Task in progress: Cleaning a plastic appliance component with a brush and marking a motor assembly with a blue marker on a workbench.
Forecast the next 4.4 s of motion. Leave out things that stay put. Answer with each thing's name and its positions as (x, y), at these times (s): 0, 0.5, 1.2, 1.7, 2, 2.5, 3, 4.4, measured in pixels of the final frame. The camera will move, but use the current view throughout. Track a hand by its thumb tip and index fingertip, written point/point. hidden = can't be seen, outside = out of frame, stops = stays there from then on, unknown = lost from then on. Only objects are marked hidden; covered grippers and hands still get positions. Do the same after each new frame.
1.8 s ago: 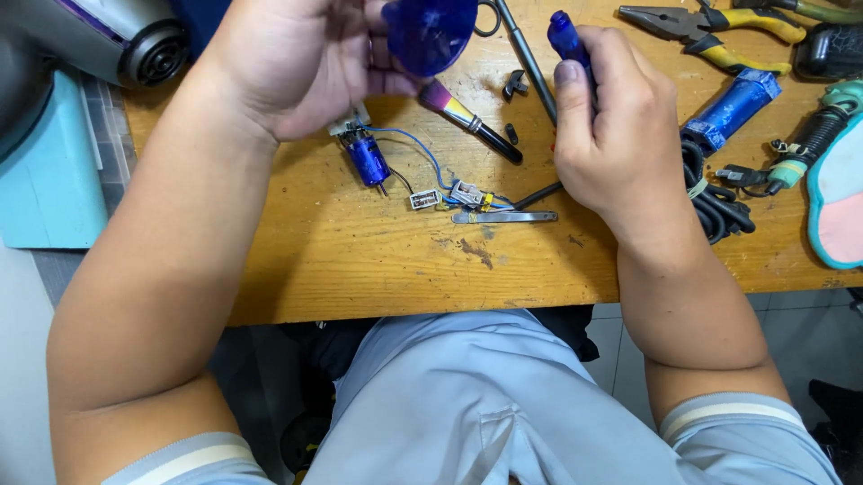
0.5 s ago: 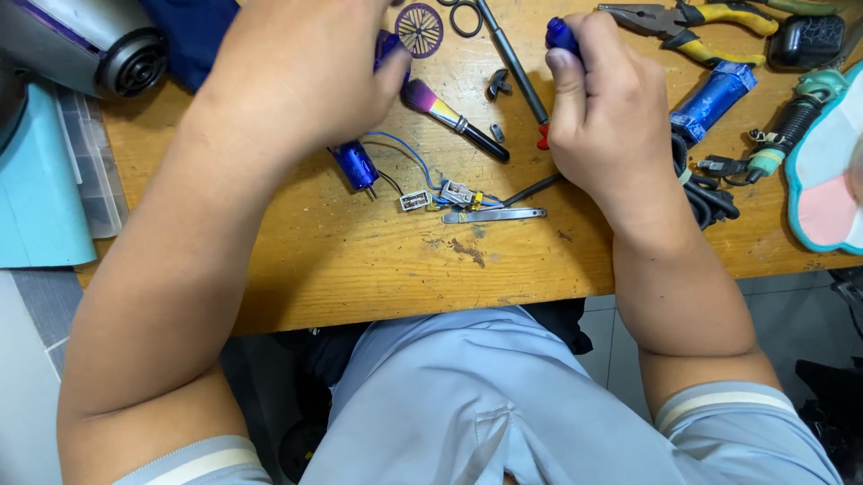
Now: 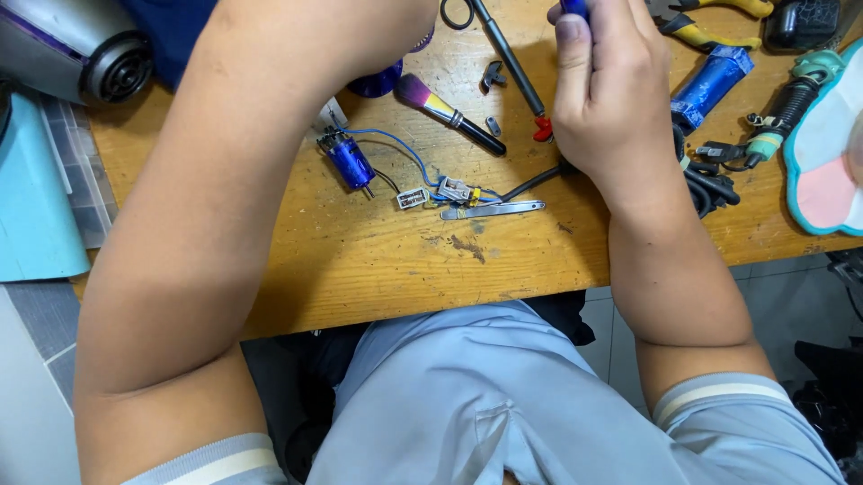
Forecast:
blue and silver marker pen: (576, 66) (576, 75) (549, 149) (600, 107) (616, 34) (653, 25) (661, 81) (608, 192)
blue marker cap: (576, 7) (550, 40) (529, 147) (432, 257) (457, 89) (442, 87) stops
right hand: (573, 18)/(566, 16) (534, 52)/(533, 36) (514, 157)/(516, 72) (516, 123)/(549, 53) (609, 64)/outside (625, 17)/(630, 15) (628, 50)/(666, 9) (544, 185)/(545, 159)

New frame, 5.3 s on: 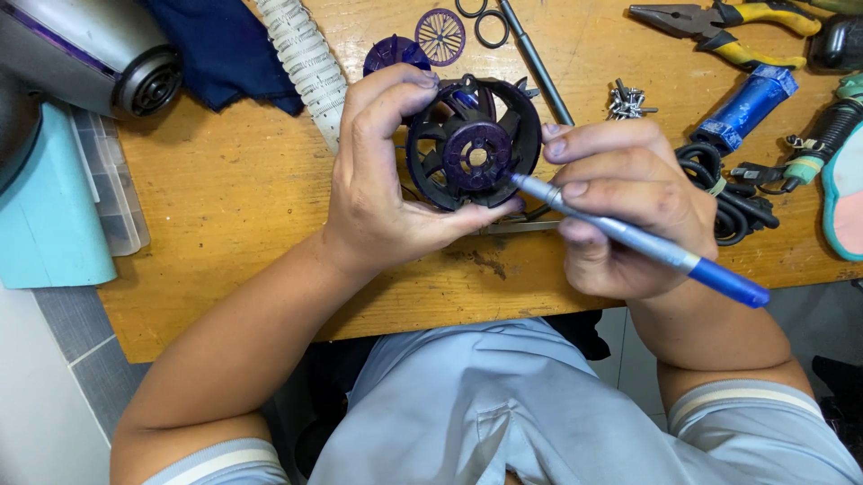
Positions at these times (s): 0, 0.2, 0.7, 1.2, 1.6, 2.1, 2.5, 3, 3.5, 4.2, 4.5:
blue and silver marker pen: (639, 240) (632, 245) (647, 232) (654, 232) (646, 240) (659, 230) (650, 245) (663, 245) (674, 237) (665, 235) (646, 247)
round black motor housing with purple hub: (473, 145) (473, 144) (478, 148) (475, 149) (471, 159) (493, 151) (486, 155) (485, 152) (486, 152) (485, 147) (479, 149)
left hand: (516, 197)/(424, 93) (512, 196)/(422, 95) (521, 200)/(435, 101) (523, 201)/(432, 83) (525, 214)/(447, 92) (508, 202)/(466, 75) (508, 203)/(466, 92) (511, 205)/(460, 87) (514, 207)/(460, 81) (512, 207)/(457, 82) (513, 202)/(453, 89)
right hand: (568, 226)/(566, 200) (566, 231)/(562, 202) (572, 220)/(569, 194) (579, 222)/(576, 198) (578, 228)/(575, 200) (585, 222)/(580, 197) (584, 229)/(577, 206) (593, 227)/(589, 201) (600, 222)/(594, 196) (595, 230)/(587, 199) (586, 234)/(581, 203)

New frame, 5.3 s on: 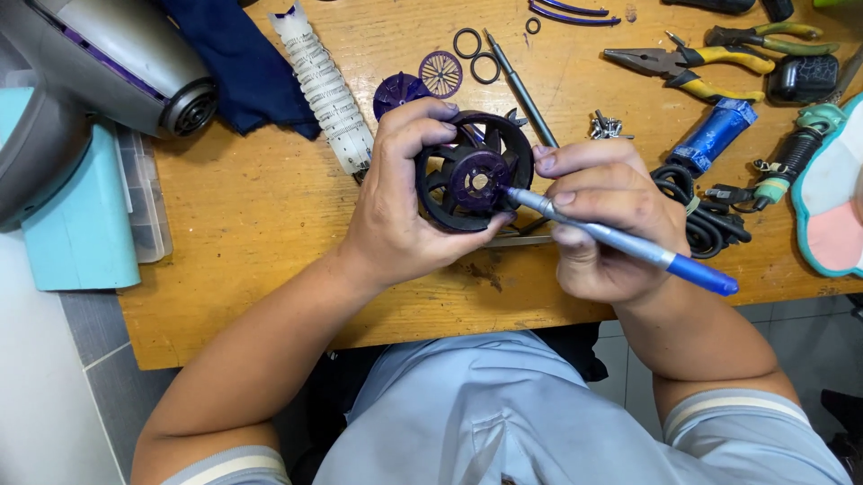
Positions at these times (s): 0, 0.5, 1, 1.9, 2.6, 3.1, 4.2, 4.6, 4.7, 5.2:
blue and silver marker pen: (619, 240) (621, 235) (623, 237) (636, 227) (641, 223) (635, 233) (623, 239) (622, 244) (615, 253) (614, 256)
left hand: (505, 215)/(444, 134) (504, 225)/(458, 107) (496, 213)/(463, 105) (499, 217)/(455, 100) (499, 216)/(459, 97) (500, 217)/(452, 103) (494, 211)/(451, 113) (494, 212)/(453, 103) (497, 212)/(454, 106) (499, 214)/(449, 117)
right hand: (556, 238)/(552, 213) (562, 228)/(558, 205) (566, 228)/(562, 206) (576, 218)/(572, 200) (588, 215)/(581, 198) (579, 225)/(573, 203) (566, 234)/(561, 210) (563, 241)/(555, 217) stops

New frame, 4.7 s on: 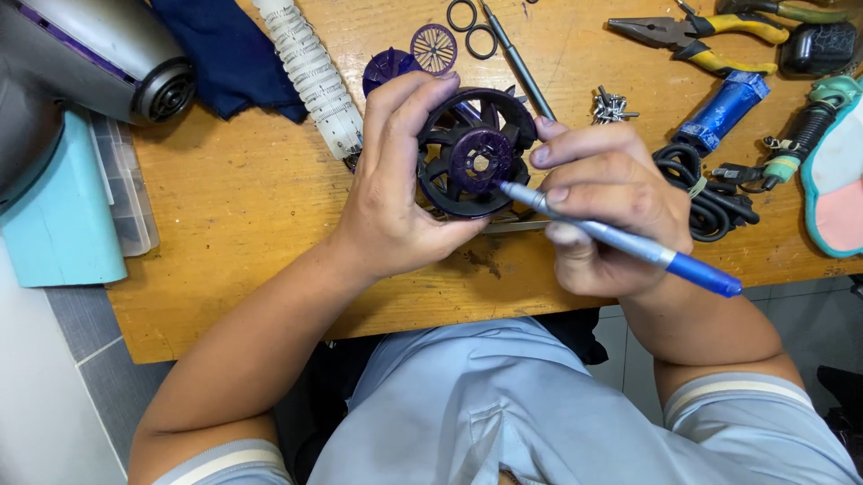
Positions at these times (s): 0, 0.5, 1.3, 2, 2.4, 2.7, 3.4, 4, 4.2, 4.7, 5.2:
blue and silver marker pen: (620, 238) (619, 242) (639, 224) (629, 233) (631, 231) (625, 239) (627, 231) (619, 231) (629, 226) stops
left hand: (496, 195)/(447, 82) (497, 198)/(442, 93) (501, 214)/(452, 82) (501, 212)/(447, 79) (504, 210)/(446, 94) (500, 211)/(441, 107) (496, 198)/(440, 107) (504, 200)/(438, 96) (506, 214)/(438, 79) (501, 208)/(448, 81) (501, 206)/(447, 80)

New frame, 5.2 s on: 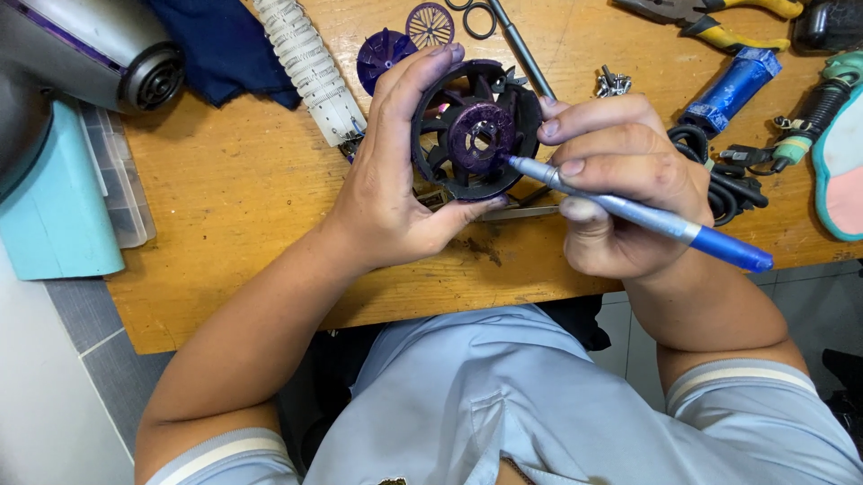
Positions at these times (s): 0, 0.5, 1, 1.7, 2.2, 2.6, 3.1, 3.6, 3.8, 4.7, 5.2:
blue and silver marker pen: (638, 212) (644, 218) (633, 225) (628, 222) (624, 222) (627, 217) (617, 228) (622, 227) (623, 224) (635, 221) (642, 222)
left hand: (501, 193)/(443, 60) (505, 195)/(437, 58) (506, 196)/(437, 64) (505, 195)/(431, 81) (500, 197)/(439, 56) (496, 195)/(454, 58) (488, 189)/(445, 62) (484, 190)/(441, 67) (489, 191)/(444, 69) (494, 190)/(431, 73) (497, 205)/(454, 66)

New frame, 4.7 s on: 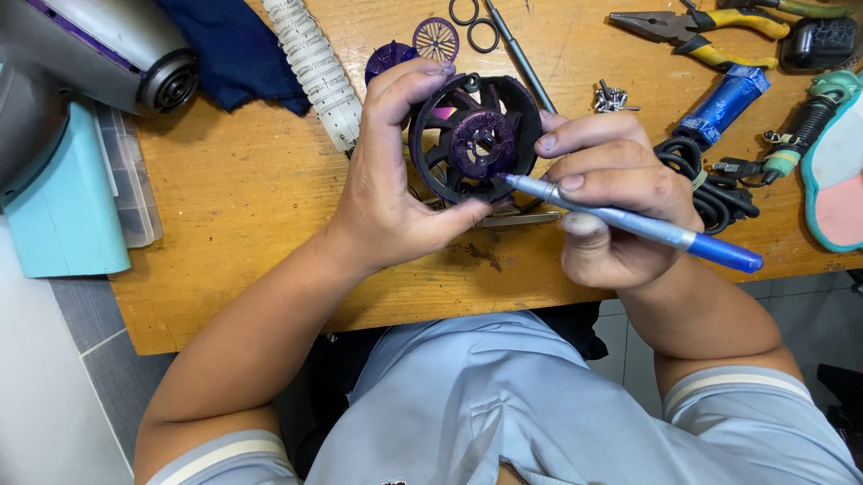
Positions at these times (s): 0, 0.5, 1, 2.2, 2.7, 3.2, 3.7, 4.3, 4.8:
blue and silver marker pen: (631, 222) (637, 223) (658, 210) (654, 214) (636, 226) (657, 210) (660, 207) (631, 218) (625, 224)
round black motor housing with purple hub: (476, 140) (483, 150) (485, 152) (481, 148) (480, 146) (483, 156) (484, 156) (485, 147) (479, 143)
left hand: (496, 194)/(439, 82) (498, 209)/(460, 76) (497, 204)/(465, 84) (497, 200)/(462, 82) (492, 194)/(459, 83) (490, 197)/(470, 100) (489, 197)/(472, 103) (478, 184)/(470, 111) (472, 164)/(479, 118)
right hand: (585, 217)/(573, 191) (584, 213)/(575, 189) (604, 198)/(598, 173) (592, 208)/(583, 182) (583, 214)/(578, 189) (594, 200)/(590, 176) (595, 200)/(588, 174) (576, 213)/(573, 180) (572, 214)/(568, 184)

